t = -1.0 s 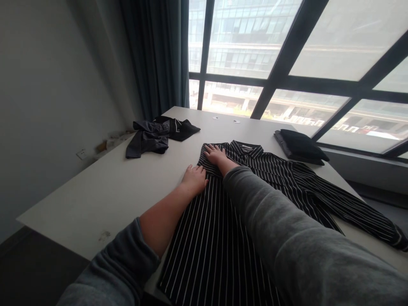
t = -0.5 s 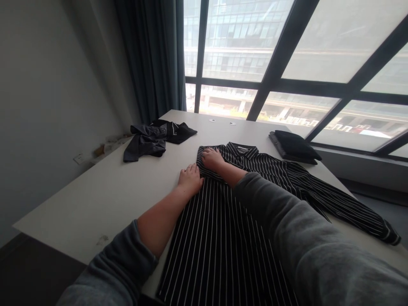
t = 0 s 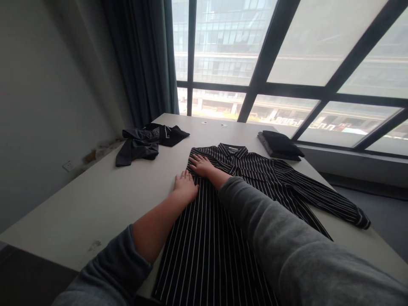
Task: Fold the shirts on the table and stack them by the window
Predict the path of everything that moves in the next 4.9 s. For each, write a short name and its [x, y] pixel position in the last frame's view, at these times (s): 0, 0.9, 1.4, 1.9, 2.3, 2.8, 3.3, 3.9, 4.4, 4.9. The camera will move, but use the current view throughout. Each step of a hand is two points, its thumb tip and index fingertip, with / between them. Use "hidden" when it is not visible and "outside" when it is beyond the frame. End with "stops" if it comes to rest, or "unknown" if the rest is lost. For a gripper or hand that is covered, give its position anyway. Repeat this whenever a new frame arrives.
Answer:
left hand: [198, 184]/[192, 172] [178, 249]/[182, 224] [187, 233]/[191, 215] [201, 210]/[202, 196] [212, 209]/[207, 192] [201, 197]/[198, 184] [195, 196]/[192, 183] [186, 191]/[183, 180] stops
right hand: [190, 166]/[189, 158] [212, 205]/[207, 189] [299, 254]/[290, 231] [311, 268]/[298, 242] [311, 268]/[299, 242] [312, 268]/[300, 243] [311, 271]/[299, 244] [345, 212]/[349, 207] [343, 213]/[345, 207] [346, 209]/[347, 206]

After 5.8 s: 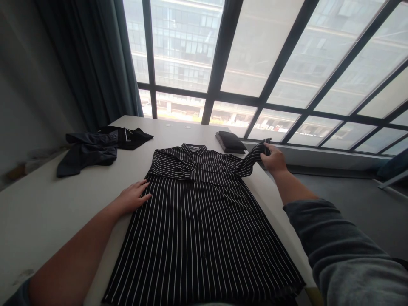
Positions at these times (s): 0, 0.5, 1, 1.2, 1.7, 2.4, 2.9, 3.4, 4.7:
black shirt with white stripes: [198, 207] [198, 207] [197, 207] [198, 207] [197, 207] [196, 207] [196, 208] [195, 207] [190, 210]
left hand: [150, 194]/[149, 183] [150, 196]/[149, 183] [150, 197]/[149, 184] [150, 196]/[149, 184] [150, 197]/[148, 184] [150, 197]/[148, 184] [150, 197]/[148, 184] [149, 197]/[147, 184] [191, 155]/[186, 150]
right hand: [262, 153]/[263, 143] [216, 161]/[210, 150] [201, 178]/[198, 169] [205, 182]/[201, 174] [202, 176]/[195, 172] [192, 174]/[192, 166] [222, 169]/[224, 164] [224, 161]/[226, 157] [203, 155]/[205, 150]

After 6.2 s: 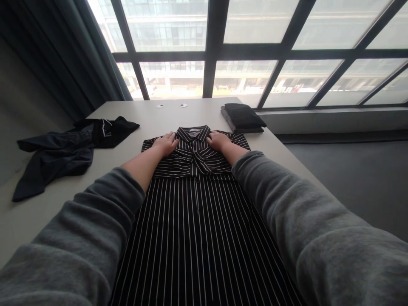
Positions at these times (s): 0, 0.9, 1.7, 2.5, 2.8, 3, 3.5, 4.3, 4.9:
black shirt with white stripes: [195, 207] [196, 208] [198, 207] [200, 220] [200, 220] [200, 220] [200, 220] [200, 209] [199, 211]
left hand: [178, 140]/[175, 134] [160, 137]/[153, 132] [173, 174]/[171, 161] [98, 305]/[110, 266] outside/[112, 268] outside/[110, 270] [110, 288]/[123, 246] [162, 197]/[157, 180] [162, 197]/[157, 180]
right hand: [206, 137]/[209, 134] [213, 134]/[220, 128] [204, 161]/[202, 150] [287, 265]/[270, 230] [289, 269]/[271, 235] [291, 264]/[276, 232] [252, 216]/[253, 189] [248, 182]/[257, 171] [239, 178]/[251, 168]

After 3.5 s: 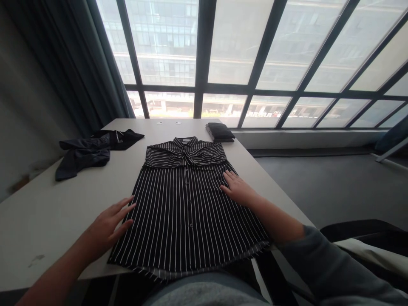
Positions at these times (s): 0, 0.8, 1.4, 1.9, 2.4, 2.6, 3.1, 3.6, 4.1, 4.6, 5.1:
left hand: [133, 219]/[138, 203] [162, 181]/[159, 172] [162, 181]/[158, 172] [162, 182]/[158, 172] [162, 181]/[159, 172] [162, 181]/[158, 172] [157, 179]/[151, 172] [144, 197]/[143, 183] [126, 227]/[130, 209] [124, 240]/[120, 244] [123, 231]/[125, 224]
right hand: [220, 187]/[223, 174] [222, 172]/[229, 167] [216, 170]/[225, 165] [220, 170]/[228, 164] [209, 180]/[215, 171] [217, 177]/[223, 169] stops

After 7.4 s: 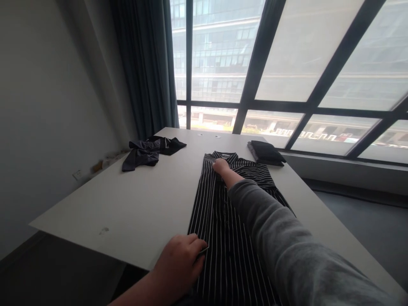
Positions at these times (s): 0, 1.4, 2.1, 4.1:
black shirt with white stripes: [231, 212] [232, 214] [232, 214] [214, 206]
left hand: [198, 256]/[206, 250] [211, 262]/[215, 235] [210, 255]/[214, 233] [207, 228]/[214, 219]

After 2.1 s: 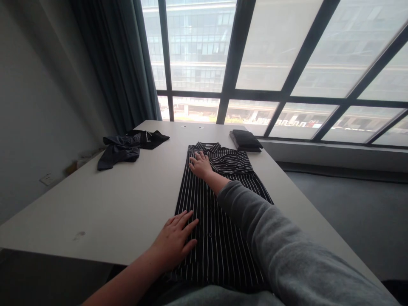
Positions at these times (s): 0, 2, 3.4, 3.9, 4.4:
black shirt with white stripes: [217, 200] [203, 193] [207, 184] [200, 184] [196, 187]
left hand: [194, 239]/[199, 219] [191, 216]/[198, 206] [260, 224]/[264, 225] [233, 221]/[234, 222] [216, 239]/[214, 232]
right hand: [188, 164]/[190, 158] [227, 156]/[228, 155] [231, 153]/[227, 151] [211, 148]/[210, 146] [204, 155]/[204, 152]

